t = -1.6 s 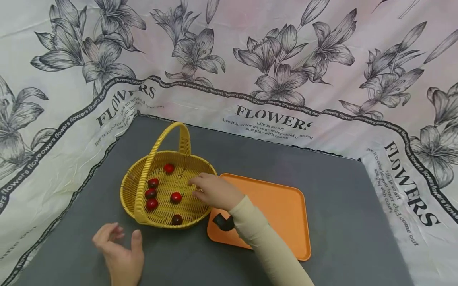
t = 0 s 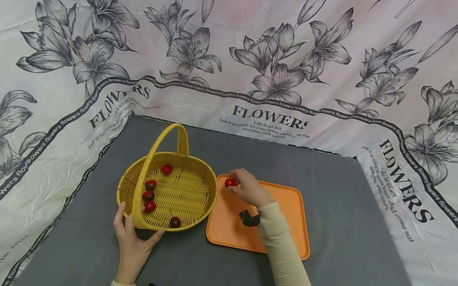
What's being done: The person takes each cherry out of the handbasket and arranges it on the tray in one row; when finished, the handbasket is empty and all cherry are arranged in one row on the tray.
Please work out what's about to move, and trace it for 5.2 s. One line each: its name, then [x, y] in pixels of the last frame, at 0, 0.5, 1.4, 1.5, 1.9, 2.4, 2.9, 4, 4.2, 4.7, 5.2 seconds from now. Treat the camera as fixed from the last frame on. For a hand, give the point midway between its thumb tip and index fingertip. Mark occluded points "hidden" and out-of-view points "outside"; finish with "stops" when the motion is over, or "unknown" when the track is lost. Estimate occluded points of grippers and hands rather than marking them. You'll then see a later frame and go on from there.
red cherry: [230, 183] [223, 188] stops
dark red cherry: [175, 222] [175, 222] [175, 222] [175, 222] [175, 222] [172, 218] [168, 213] [236, 189] [234, 188] stops
left hand: [159, 216] [136, 212] [129, 180] stops
right hand: [232, 183] [225, 188] [224, 185] [223, 182] [183, 197] [176, 225] [172, 222] [236, 190] stops

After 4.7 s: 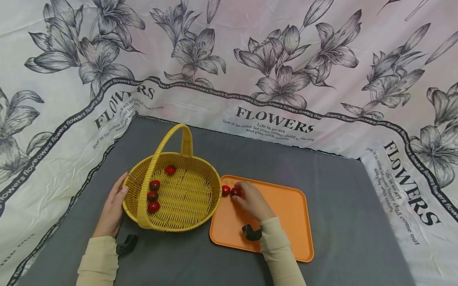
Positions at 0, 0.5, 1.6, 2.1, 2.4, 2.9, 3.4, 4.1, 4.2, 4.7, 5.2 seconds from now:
red cherry: [170, 170] [170, 170] [167, 173] [173, 173] [193, 169] [252, 185] [248, 194] [245, 193] stops
right hand: [237, 191] [237, 191] [171, 172] [176, 177] [194, 171] [252, 184] [249, 194] [246, 194] [246, 195] [246, 183] [166, 185]

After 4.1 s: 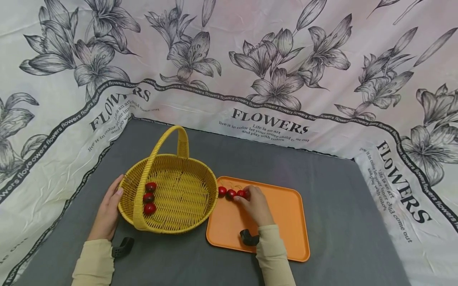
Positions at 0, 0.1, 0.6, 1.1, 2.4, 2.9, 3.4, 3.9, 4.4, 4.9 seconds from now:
dark red cherry: [150, 187] [150, 187] [150, 187] [150, 187] [202, 181] [252, 195] [251, 199] [250, 199] [250, 199] hidden
right hand: [242, 195] [242, 195] [242, 183] [163, 186] [204, 182] [253, 194] [254, 198] [253, 198] [254, 198] [232, 185]

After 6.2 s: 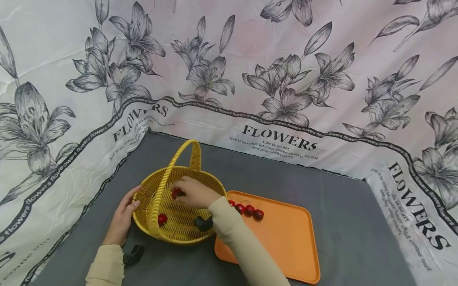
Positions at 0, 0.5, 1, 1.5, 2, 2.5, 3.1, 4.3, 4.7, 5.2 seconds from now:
dark red cherry: [177, 193] [250, 195] [271, 214] stops
red cherry: [162, 219] [162, 219] [162, 219] [162, 219] [162, 219] [162, 219] [162, 219] [173, 206] [234, 187] [290, 207]
right hand: [179, 196] [250, 196] [273, 213] [270, 214] [271, 214] [265, 206] [176, 212] [173, 208] [235, 189] [288, 204]

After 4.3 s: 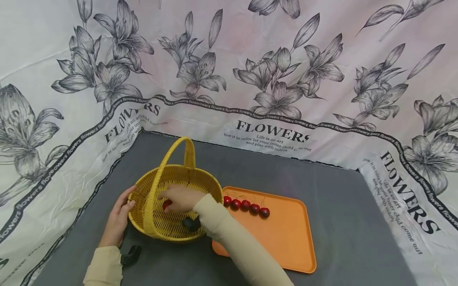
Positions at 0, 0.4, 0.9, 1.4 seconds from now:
red cherry: [167, 205] [228, 184] [285, 201] hidden
right hand: [168, 206] [228, 185] [283, 198] unknown

